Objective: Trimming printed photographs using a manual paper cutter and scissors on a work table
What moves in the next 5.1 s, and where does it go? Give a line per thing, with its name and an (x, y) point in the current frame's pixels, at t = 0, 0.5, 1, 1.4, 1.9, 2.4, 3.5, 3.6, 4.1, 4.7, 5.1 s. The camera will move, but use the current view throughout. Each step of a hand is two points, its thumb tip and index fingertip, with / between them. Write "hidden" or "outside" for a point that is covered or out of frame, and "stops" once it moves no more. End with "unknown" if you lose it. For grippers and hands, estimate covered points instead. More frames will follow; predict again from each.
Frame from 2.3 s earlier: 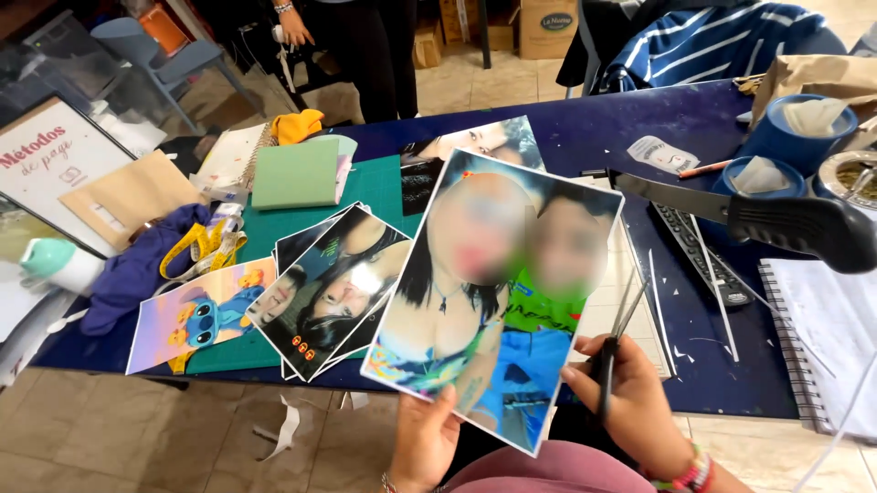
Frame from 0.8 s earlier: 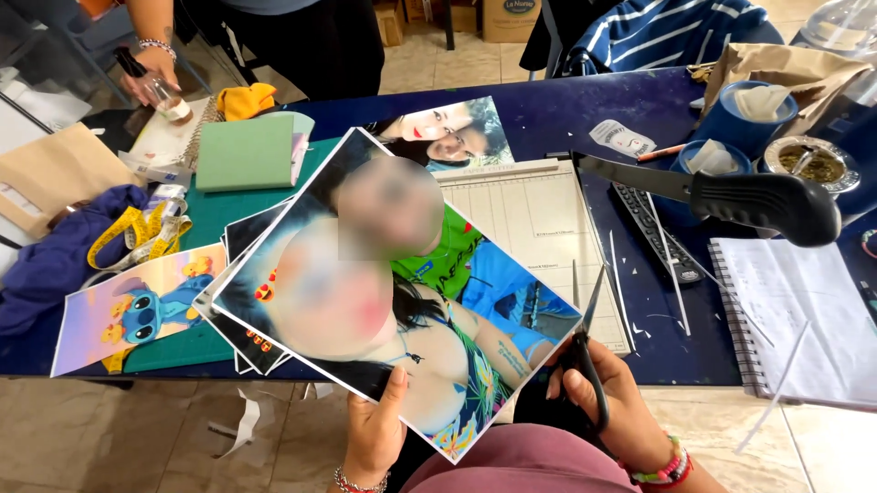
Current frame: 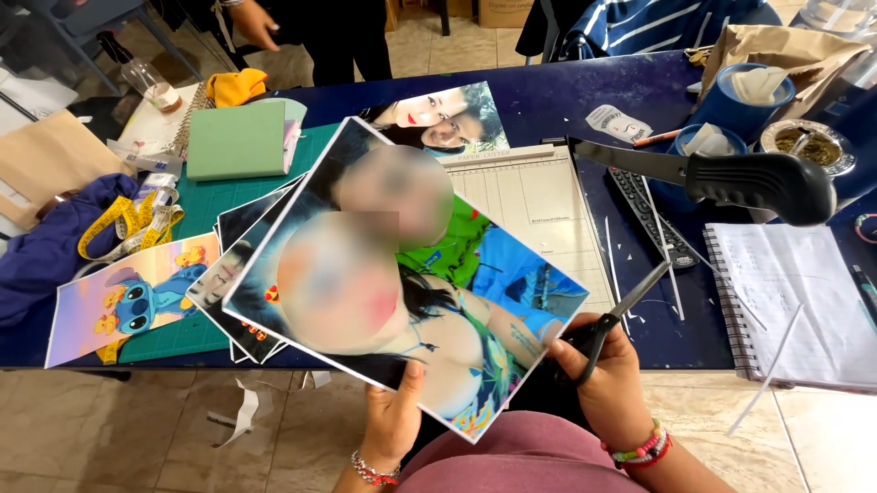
couple photo with green shirt and floral top: (404, 281) (481, 349) (412, 286) (426, 311) (434, 314) (450, 293) (472, 271) (485, 270) (476, 252) (497, 236) (498, 237)
black-handled scissors: (607, 323) (664, 309) (587, 365) (588, 338) (598, 332) (663, 319) (655, 312) stops
paper cutter blade arm with black handle: (702, 174) (702, 174) (702, 174) (702, 174) (702, 174) (702, 174) (702, 174) (702, 174) (702, 174) (692, 168) (670, 238)
left hand: (415, 367)/(417, 343) (367, 367)/(385, 355) (342, 355)/(358, 331) (352, 379)/(369, 356) (360, 384)/(376, 360) (375, 310)/(377, 291) (382, 282)/(381, 254) (396, 267)/(385, 237) (529, 280)/(531, 226) (590, 253)/(574, 173) (590, 254)/(575, 173)
right hand: (554, 346)/(571, 331) (610, 331)/(628, 304) (581, 400)/(556, 365) (579, 367)/(560, 343) (584, 362)/(568, 346) (636, 347)/(674, 325) (626, 247)/(644, 226) (688, 235)/(695, 224) (604, 235)/(621, 205) (739, 213)/(773, 164) (699, 319)/(732, 277)

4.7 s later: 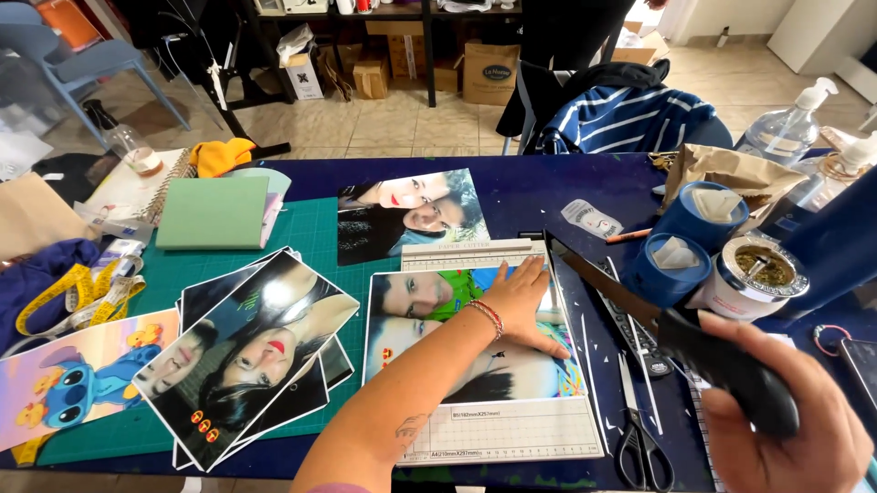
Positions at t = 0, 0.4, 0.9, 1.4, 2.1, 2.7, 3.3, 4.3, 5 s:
couple photo with green shirt and floral top: (473, 333) (473, 327) (473, 325) (472, 324) (471, 323) (476, 323) (477, 321) (415, 423) (409, 373)
paper cutter blade arm with black handle: (665, 329) (645, 375) (638, 401) (639, 392) (636, 392) (637, 391) (632, 403) (636, 384) (645, 354)
left hand: (565, 360)/(549, 271) (566, 358)/(550, 270) (564, 360)/(553, 265) (565, 358)/(552, 266) (569, 357)/(550, 268) (572, 362)/(550, 269) (571, 364)/(552, 266) (455, 327)/(439, 293) (531, 335)/(542, 322)
right hand: (712, 379)/(741, 329) (678, 465)/(708, 423) outside/(682, 457) (675, 487)/(687, 441) (673, 473)/(686, 450) (669, 469)/(684, 443) (664, 487)/(676, 466) (667, 433)/(701, 417) (686, 376)/(702, 355)

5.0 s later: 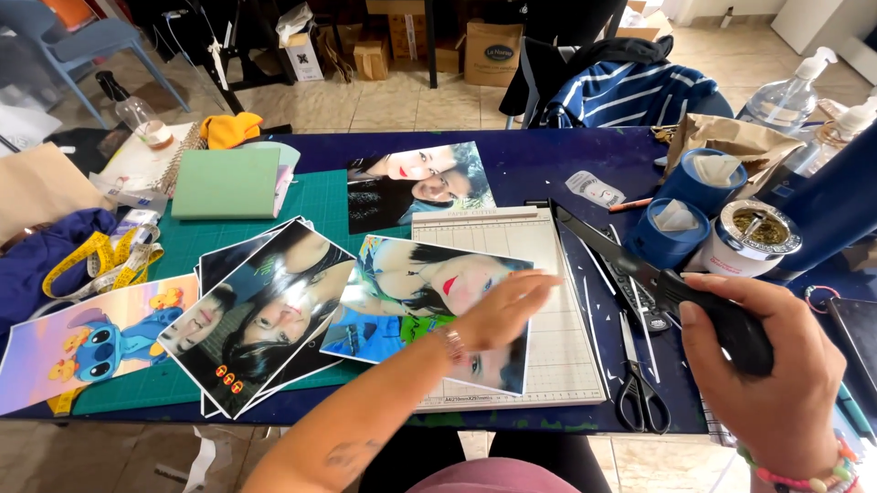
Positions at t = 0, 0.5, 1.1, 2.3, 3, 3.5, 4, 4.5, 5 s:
couple photo with green shirt and floral top: (436, 312) (434, 311) (458, 298) (493, 279) stops
paper cutter blade arm with black handle: (658, 283) (659, 283) (660, 287) (639, 333) (638, 342) stops
left hand: (545, 285)/(554, 277) (690, 358)/(681, 331) (519, 352)/(530, 264) (567, 334)/(549, 249) (568, 333)/(549, 249) (568, 332)/(549, 248) (568, 332)/(549, 248) (576, 333)/(554, 250) (577, 334)/(554, 250)
right hand: (694, 303)/(710, 283) (696, 301)/(704, 282) (685, 314)/(706, 296) (661, 388)/(679, 375) (657, 398)/(675, 385) stops

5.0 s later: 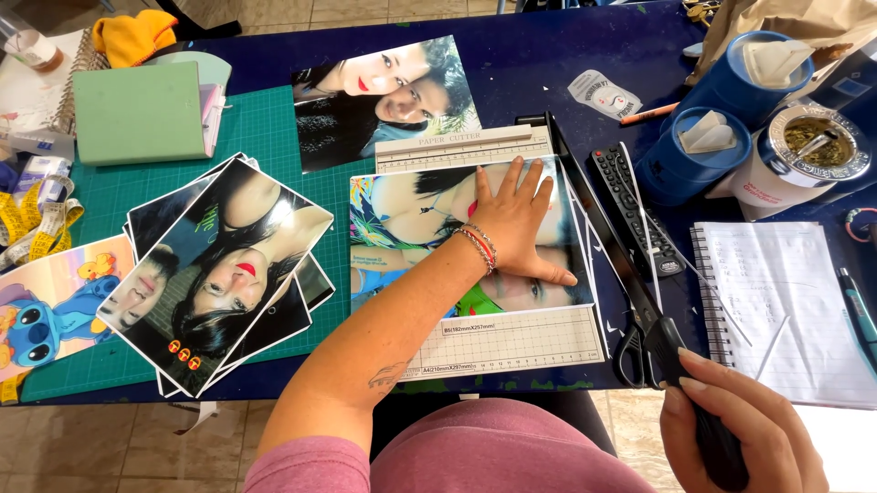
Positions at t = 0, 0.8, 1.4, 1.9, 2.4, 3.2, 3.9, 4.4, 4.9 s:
couple photo with green shirt and floral top: (469, 238) (475, 237) (414, 312) (398, 307) (409, 301) (500, 259) (508, 244) stops
paper cutter blade arm with black handle: (654, 318) (603, 307) (677, 299) (695, 256) (702, 259) (744, 104) (725, 168) (715, 206) (703, 230)
left hand: (574, 285)/(550, 180) (577, 286)/(553, 178) (498, 246)/(450, 181) (608, 281)/(621, 246) (478, 303)/(484, 196) (567, 270)/(554, 160) stops
right hand: (671, 391)/(695, 383) (609, 420)/(629, 421) (701, 355)/(755, 347) (746, 277)/(781, 271) (735, 282)/(774, 280) (834, 50)/(873, 15) (793, 167)/(824, 141) (773, 246)/(839, 220) (761, 288)/(826, 263)

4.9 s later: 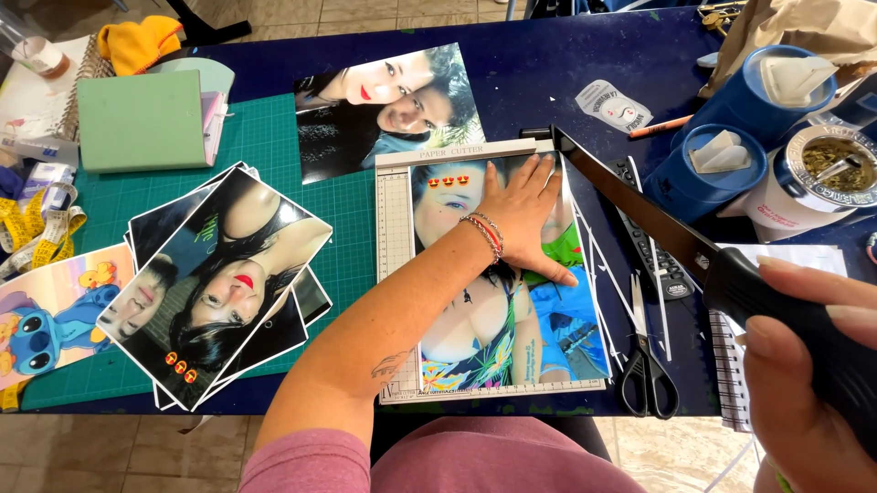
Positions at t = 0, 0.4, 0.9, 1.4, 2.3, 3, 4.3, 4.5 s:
couple photo with green shirt and floral top: (503, 271) (506, 268) (508, 270) (507, 268) (507, 268) (503, 271) (470, 340) (435, 340)
paper cutter blade arm with black handle: (713, 267) (715, 272) (716, 273) (717, 273) (717, 274) (619, 346) (766, 285) (780, 252)
left hand: (576, 290)/(559, 173) (578, 289)/(560, 172) (576, 290)/(559, 172) (575, 290)/(558, 172) (575, 291)/(559, 172) (576, 291)/(561, 171) (450, 361)/(445, 302) (449, 382)/(430, 318)
right hand: (774, 333)/(846, 313) (766, 336)/(841, 320) (758, 325)/(834, 323) (756, 325)/(835, 323) (763, 331)/(843, 325) (627, 452)/(665, 459) (798, 296)/outside (802, 243)/outside

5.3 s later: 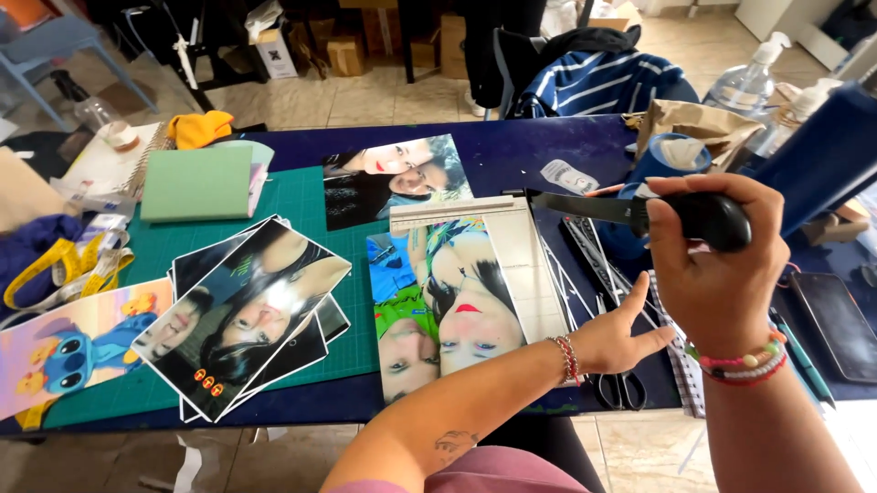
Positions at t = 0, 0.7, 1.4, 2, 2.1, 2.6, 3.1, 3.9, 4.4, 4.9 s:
couple photo with green shirt and floral top: (445, 312) (482, 292) (496, 275) stops
paper cutter blade arm with black handle: (639, 212) (636, 198) (632, 214) (632, 236) (632, 237) (631, 241) stops
left hand: (670, 334)/(645, 279) (532, 310)/(518, 230) (548, 301)/(526, 225) stops
right hand: (658, 199)/(704, 190) (652, 178)/(700, 169) (655, 208)/(690, 193) (652, 248)/(694, 238) (653, 248)/(695, 239) (653, 256)/(693, 244) (653, 263)/(694, 252) stops

